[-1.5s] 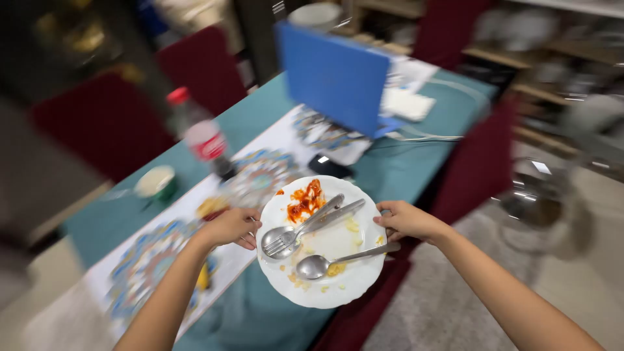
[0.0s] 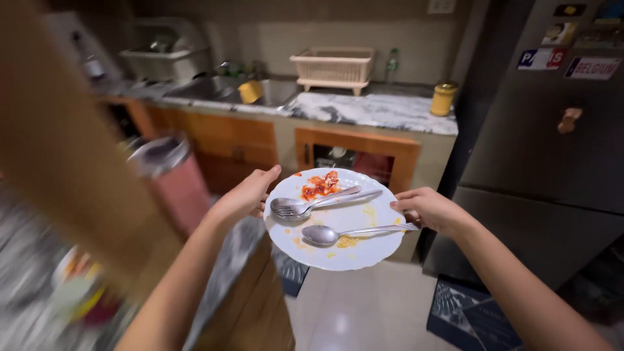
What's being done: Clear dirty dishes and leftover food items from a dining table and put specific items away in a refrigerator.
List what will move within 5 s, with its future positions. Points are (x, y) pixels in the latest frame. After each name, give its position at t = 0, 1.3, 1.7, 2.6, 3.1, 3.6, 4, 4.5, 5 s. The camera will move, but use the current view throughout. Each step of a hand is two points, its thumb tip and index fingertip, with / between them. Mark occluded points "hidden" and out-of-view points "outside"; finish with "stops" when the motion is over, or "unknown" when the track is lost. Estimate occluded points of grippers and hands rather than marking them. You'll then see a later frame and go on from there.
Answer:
dirty white plate with cutlery: (334, 218) (260, 97) (267, 100) (290, 121) (293, 128) (291, 126) (290, 129) (284, 131) (266, 100)
small white saucer: hidden hidden hidden (263, 115) (276, 141) (268, 138) (262, 137) (251, 112) (251, 112)
left hand: (278, 168)/(277, 187) (222, 82)/(229, 97) (240, 90)/(240, 99) (252, 103)/(254, 106) (274, 141)/(274, 143) (273, 138)/(274, 139) (264, 141)/(265, 143) (261, 121)/(259, 120) (231, 88)/(231, 84)
right hand: (392, 204)/(386, 208) (288, 102)/(286, 103) (293, 105)/(292, 107) (308, 122)/(310, 126) (311, 130)/(312, 133) (309, 128)/(309, 132) (308, 131)/(309, 135) (300, 134)/(304, 137) (267, 99)/(268, 101)

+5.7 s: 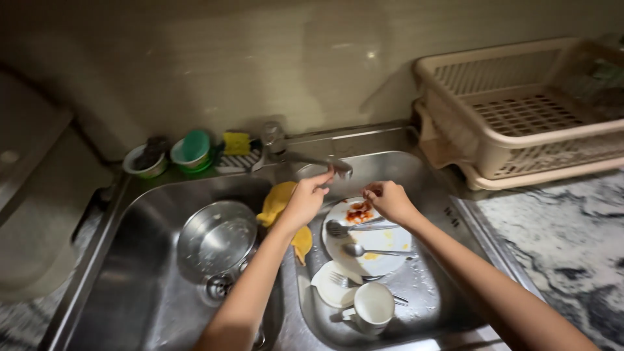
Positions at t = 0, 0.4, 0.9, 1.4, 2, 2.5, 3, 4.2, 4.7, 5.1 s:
left hand: (319, 189)/(332, 171) (275, 167)/(271, 142) (283, 169)/(276, 150) (309, 181)/(310, 180) (439, 276)/(446, 266) outside unknown
right hand: (367, 192)/(365, 191) (393, 192)/(389, 189) (394, 195)/(392, 193) (394, 204)/(398, 211) (512, 278)/(486, 249) outside unknown

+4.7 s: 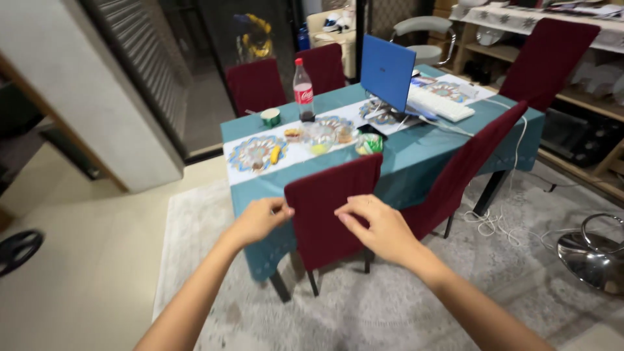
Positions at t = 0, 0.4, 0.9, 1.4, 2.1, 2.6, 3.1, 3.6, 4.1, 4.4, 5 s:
round lidded plastic container of leftovers: (293, 135) (293, 135) (293, 135) (293, 135) (296, 133) (298, 139) (299, 143) (294, 138) (294, 116) (310, 109) (327, 120)
left hand: (292, 212)/(285, 218) (302, 159)/(300, 161) (301, 141)/(297, 146) (307, 135)/(301, 133) (292, 137)/(291, 139) (292, 142)/(293, 143) (294, 148)/(293, 152) (286, 135)/(290, 141) (293, 111)/(298, 119) (304, 108)/(310, 119) (324, 115)/(330, 127)
right hand: (345, 219)/(341, 213) (339, 143)/(337, 142) (336, 115)/(336, 116) (321, 125)/(320, 125) (304, 130)/(308, 126) (300, 153)/(308, 134) (299, 144)/(309, 142) (305, 138)/(310, 140) (301, 112)/(303, 124) (323, 109)/(323, 120) (339, 117)/(337, 129)

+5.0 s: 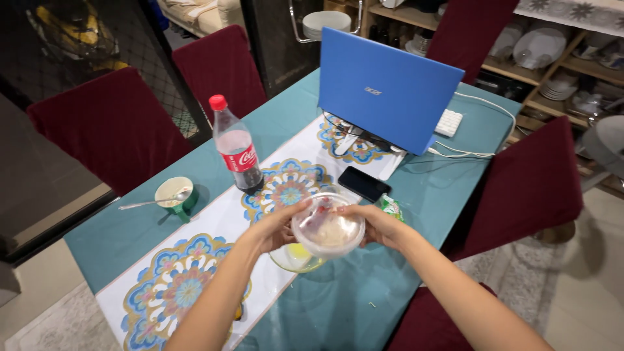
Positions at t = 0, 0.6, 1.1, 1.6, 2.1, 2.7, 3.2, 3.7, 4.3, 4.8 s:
round lidded plastic container of leftovers: (329, 225) (367, 203) (397, 198) (428, 211) (408, 214) outside hidden hidden hidden hidden
green and clear food bag: (390, 210) (390, 210) (390, 210) (377, 226) (366, 225) (577, 293) outside hidden hidden hidden
left hand: (305, 203)/(314, 213) (345, 207)/(351, 214) (390, 207)/(387, 205) (368, 236)/(366, 210) (370, 190)/(362, 192) (557, 294)/(561, 237) outside unknown
right hand: (342, 207)/(335, 222) (384, 206)/(371, 209) (405, 191)/(400, 198) (424, 196)/(414, 201) (397, 196)/(385, 204) outside/(614, 247) unknown

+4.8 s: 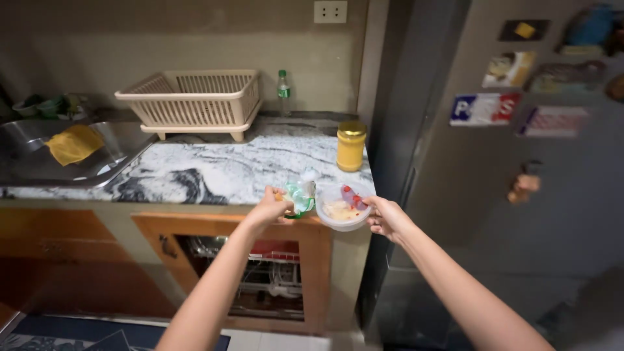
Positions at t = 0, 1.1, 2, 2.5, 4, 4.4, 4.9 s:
round lidded plastic container of leftovers: (343, 207) (337, 176) hidden hidden hidden hidden hidden
green and clear food bag: (297, 196) (289, 176) hidden hidden hidden hidden hidden
left hand: (292, 207)/(282, 193) (223, 248)/(204, 232) unknown
right hand: (365, 200)/(364, 206) (264, 227)/(250, 211) unknown

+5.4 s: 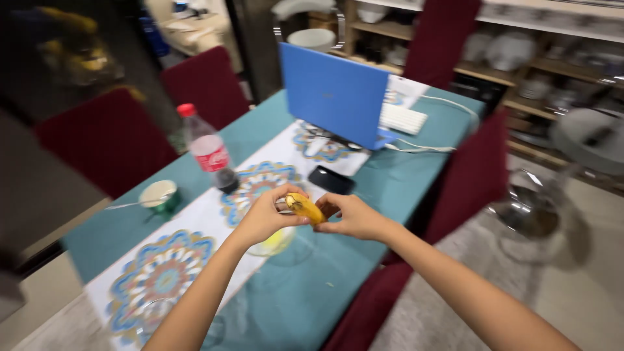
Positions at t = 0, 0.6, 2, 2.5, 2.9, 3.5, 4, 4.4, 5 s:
banana: (305, 208) (479, 163) (436, 129) (443, 125) (457, 117) stops
clear drinking glass: (151, 317) (151, 317) (151, 317) (151, 317) (151, 317) (151, 317) (151, 317) (194, 315) (279, 230)
glass bowl with yellow residue: (268, 233) (268, 233) (268, 233) (268, 233) (268, 233) (268, 233) (268, 233) (283, 226) (350, 196)
left hand: (307, 222)/(306, 199) (454, 178)/(445, 169) (434, 138)/(424, 139) (440, 132)/(428, 134) (444, 145)/(434, 148) (336, 212)/(321, 205) (228, 286)/(207, 264) (209, 321)/(176, 301) (283, 245)/(270, 208)
right hand: (316, 230)/(316, 212) (471, 177)/(467, 163) (483, 113)/(477, 108) (495, 112)/(486, 107) (487, 125)/(473, 122) (370, 190)/(358, 189) (298, 227)/(308, 221) (309, 231)/(307, 236) (378, 196)/(375, 201)

